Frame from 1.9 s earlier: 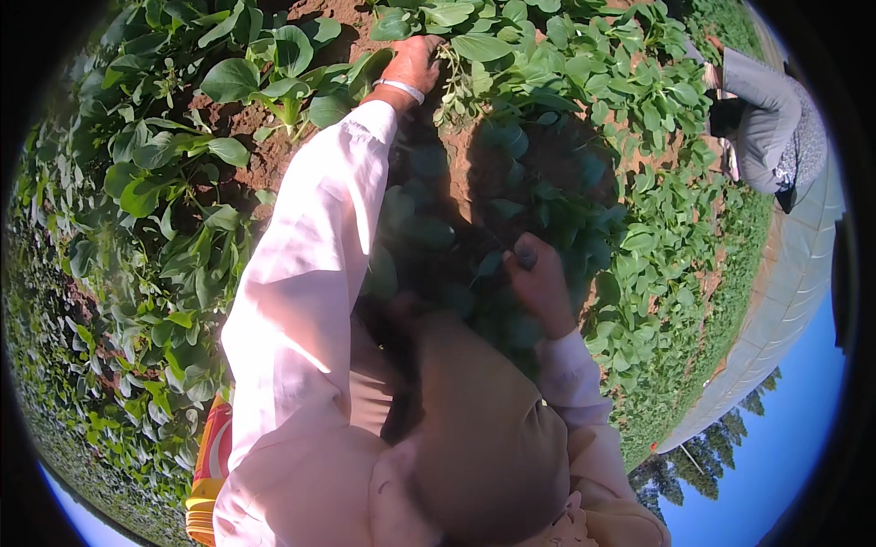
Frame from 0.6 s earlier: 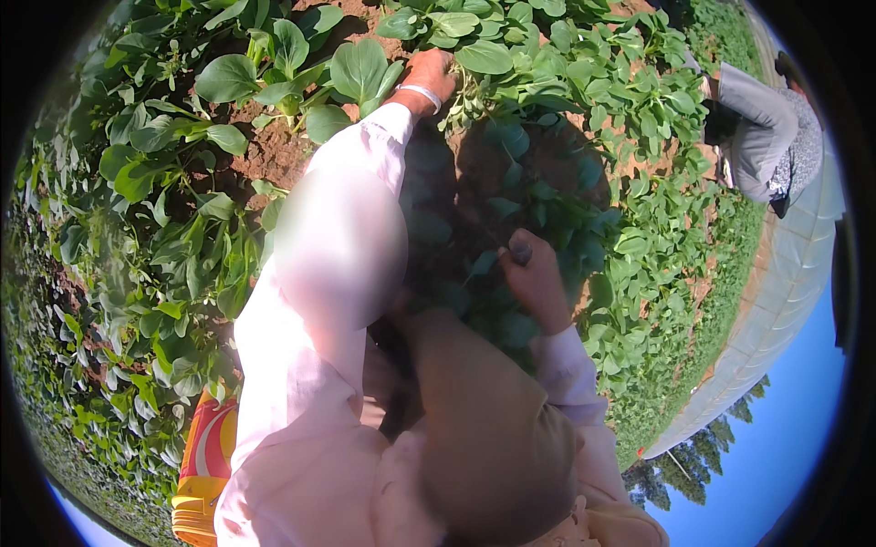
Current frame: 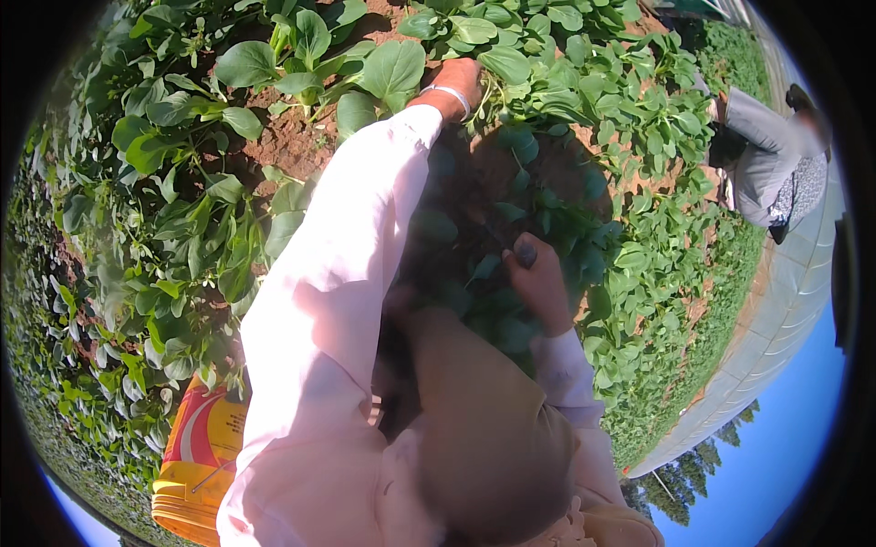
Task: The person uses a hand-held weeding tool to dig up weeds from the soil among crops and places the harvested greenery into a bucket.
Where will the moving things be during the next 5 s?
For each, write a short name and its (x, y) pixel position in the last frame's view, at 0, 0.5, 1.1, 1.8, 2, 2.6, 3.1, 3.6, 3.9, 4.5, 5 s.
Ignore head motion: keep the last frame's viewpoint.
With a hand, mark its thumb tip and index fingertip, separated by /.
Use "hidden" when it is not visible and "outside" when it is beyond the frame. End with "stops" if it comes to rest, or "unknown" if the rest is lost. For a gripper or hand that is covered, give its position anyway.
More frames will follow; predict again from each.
metal weeding tool: (504, 241) (505, 244) (505, 248) (503, 243) (504, 245) (507, 241) (508, 244) (513, 250) (476, 250) (370, 252) (252, 259)
bunch of pale leafy weeds: (486, 101) (490, 115) (491, 120) (489, 114) (462, 81) (455, 61) (448, 53) (434, 43) (178, 114) (224, 498) (217, 534)
left hand: (476, 86)/(479, 72) (481, 97)/(482, 89) (489, 99)/(493, 85) (482, 98)/(482, 86) (441, 65)/(430, 34) (437, 51)/(431, 33) (438, 32)/(432, 25) (426, 29)/(425, 15) (142, 103)/(153, 92) (247, 521)/(221, 510) (176, 529)/(159, 511)
right hand: (508, 255)/(524, 259) (508, 256)/(525, 261) (508, 259)/(525, 267) (510, 254)/(527, 261) (511, 257)/(529, 264) (515, 253)/(532, 262) (512, 257)/(528, 264) (517, 257)/(535, 269) (517, 228)/(538, 239) (543, 196)/(556, 198) (299, 264)/(323, 257)

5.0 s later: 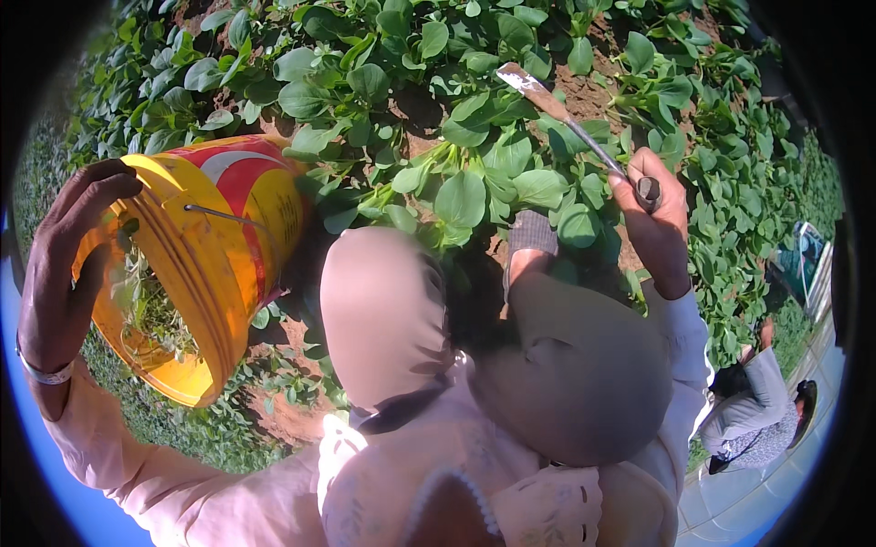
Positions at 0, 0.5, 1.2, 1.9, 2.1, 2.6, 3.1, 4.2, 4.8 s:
metal weeding tool: (578, 130) (584, 137) (565, 100) (546, 85) (548, 100) (537, 108) (514, 72) (549, 68) (551, 68)
bunch of small-leaved green weeds: hidden hidden (484, 48) (472, 18) (472, 22) outside (446, 1) (443, 1) outside
left hand: (95, 239)/(111, 183) (399, 72)/(408, 63) (529, 132)/(546, 112) (480, 47)/(473, 41) (480, 51)/(469, 46) outside (463, 40)/(464, 35) (475, 31)/(473, 14) (490, 27)/(492, 24)
right hand: (613, 174)/(637, 190) (611, 177)/(606, 148) (580, 125)/(592, 135) (555, 103)/(566, 109) (560, 122)/(571, 127) (560, 131)/(573, 133) (522, 91)/(530, 89) (554, 84)/(561, 92) (557, 80)/(564, 86)

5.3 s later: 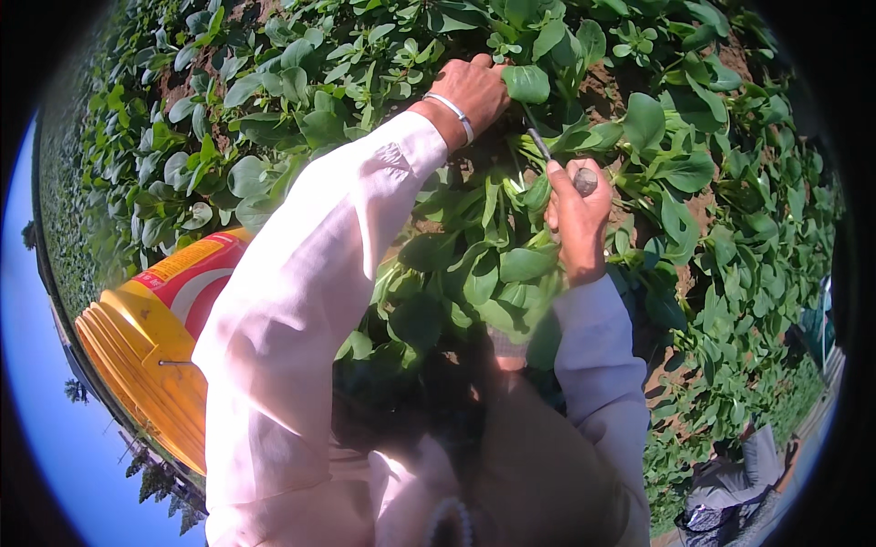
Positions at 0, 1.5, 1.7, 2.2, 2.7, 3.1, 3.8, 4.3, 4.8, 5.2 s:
metal weeding tool: (541, 145) (489, 137) (487, 133) (478, 148) (481, 145) (493, 156) (461, 136) (453, 124) (406, 155) (441, 147)
bunch of small-leaved green weeds: (435, 57) (389, 74) (376, 71) (376, 81) (406, 61) (410, 90) (380, 97) (362, 104) (361, 107) (404, 67)
left hand: (504, 90)/(491, 90) (417, 124)/(417, 105) (404, 105)/(408, 92) (400, 121)/(411, 110) (415, 88)/(416, 83) (404, 109)/(394, 84) (381, 136)/(365, 102) (367, 131)/(356, 119) (366, 132)/(358, 126) (397, 110)/(387, 94)
right hand: (552, 165)/(566, 183) (505, 161)/(522, 169) (505, 168)/(522, 175) (504, 188)/(514, 182) (503, 178)/(513, 171) (510, 188)/(519, 176) (472, 166)/(481, 153) (470, 159)/(477, 146) (427, 174)/(436, 174) (446, 161)/(458, 159)

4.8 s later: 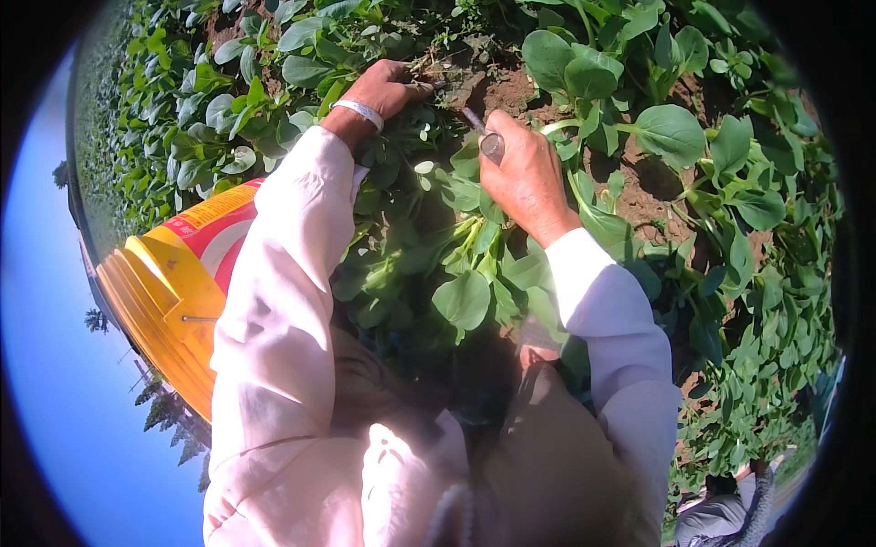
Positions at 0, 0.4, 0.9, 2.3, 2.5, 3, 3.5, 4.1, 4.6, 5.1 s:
metal weeding tool: (475, 123) (515, 122) (462, 72) (519, 60) (532, 85) (483, 111) (478, 107) (464, 99) (465, 108) (486, 111)
bunch of small-leaved green weeds: (427, 66) (480, 30) (414, 21) outside outside (351, 17) (377, 19) (394, 25) (393, 25) (392, 14)
left hand: (431, 92)/(422, 85) (469, 74)/(459, 56) (418, 47)/(398, 42) (470, 26)/(461, 17) (425, 23)/(416, 10) outside (388, 55)/(381, 51) (390, 61)/(379, 50) (389, 57)/(381, 52) (400, 39)/(390, 34)
right hand: (495, 147)/(505, 149) (519, 138)/(532, 138) (478, 91)/(491, 92) (527, 77)/(535, 72) (542, 109)/(551, 105) (502, 135)/(513, 133) (497, 132)/(512, 133) (486, 123)/(497, 122) (472, 129)/(485, 132) (496, 137)/(511, 147)

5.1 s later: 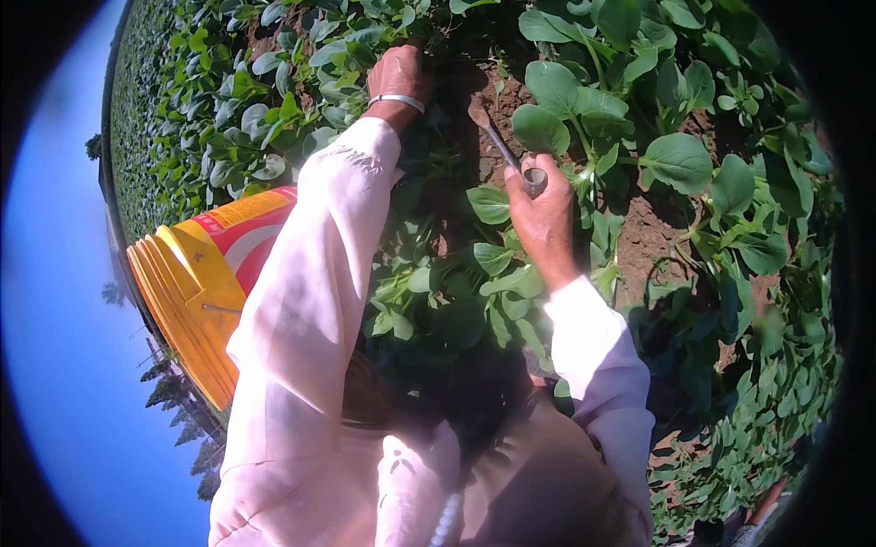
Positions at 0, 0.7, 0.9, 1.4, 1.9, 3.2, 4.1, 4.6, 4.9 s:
metal weeding tool: (501, 144) (463, 137) (451, 147) (460, 151) (459, 161) (454, 123) (427, 111) (438, 163) (443, 158)
bunch of small-leaved green weeds: (422, 38) (360, 26) (410, 58) (411, 58) (441, 83) (398, 120) (356, 71) (77, 261) (169, 328)
left hand: (428, 64)/(419, 58) (376, 31)/(371, 24) (399, 70)/(396, 64) (402, 79)/(392, 76) (427, 95)/(433, 87) (384, 141)/(383, 126) (361, 88)/(351, 89) (72, 264)/(66, 248) (193, 328)/(188, 313)
right hand: (508, 170)/(522, 181) (468, 149)/(484, 154) (466, 173)/(474, 166) (474, 175)/(484, 172) (471, 186)/(482, 181) (470, 152)/(486, 160) (432, 122)/(438, 115) (448, 170)/(456, 160) (469, 175)/(473, 159)

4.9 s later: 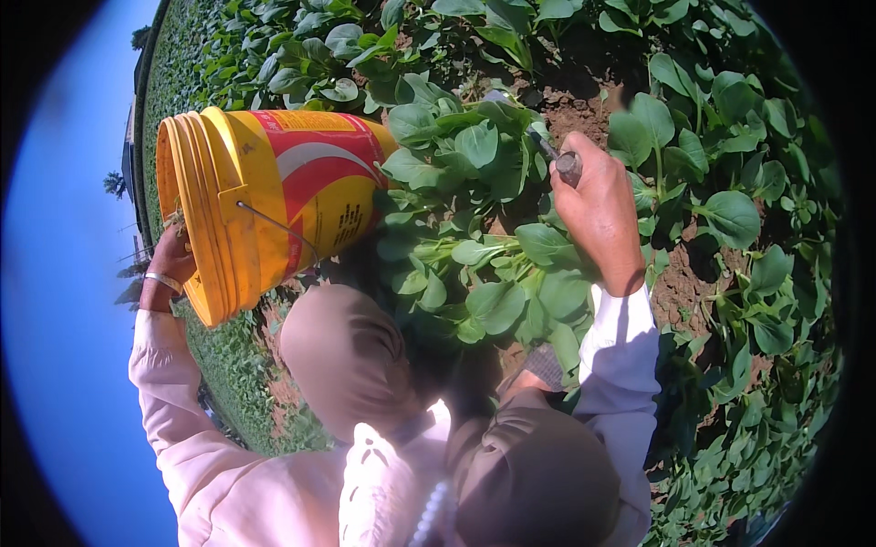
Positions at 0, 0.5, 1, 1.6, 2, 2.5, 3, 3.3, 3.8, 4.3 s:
metal weeding tool: (542, 144) (486, 108) (527, 124) (462, 81) (481, 89) (526, 102) (522, 114) (559, 128) (562, 175) (621, 147)
small bunch of green weeds: hidden (434, 28) (434, 28) (434, 28) (413, 21) (401, 52) (433, 19) (431, 23) (428, 30) (423, 39)
left hand: (201, 230)/(200, 213) (161, 172)/(161, 166) (467, 80)/(483, 55) (414, 67)/(419, 53) (422, 69)/(418, 55) (407, 5)/outside (440, 41)/(442, 28) (432, 40)/(428, 31) (424, 2)/outside outside
right hand: (561, 169)/(569, 156) (502, 117)/(505, 110) (526, 135)/(536, 129) (472, 103)/(480, 94) (480, 101)/(485, 94) (533, 113)/(543, 114) (521, 118)/(531, 114) (564, 148)/(577, 150) (591, 214)/(595, 193) (635, 188)/(652, 204)

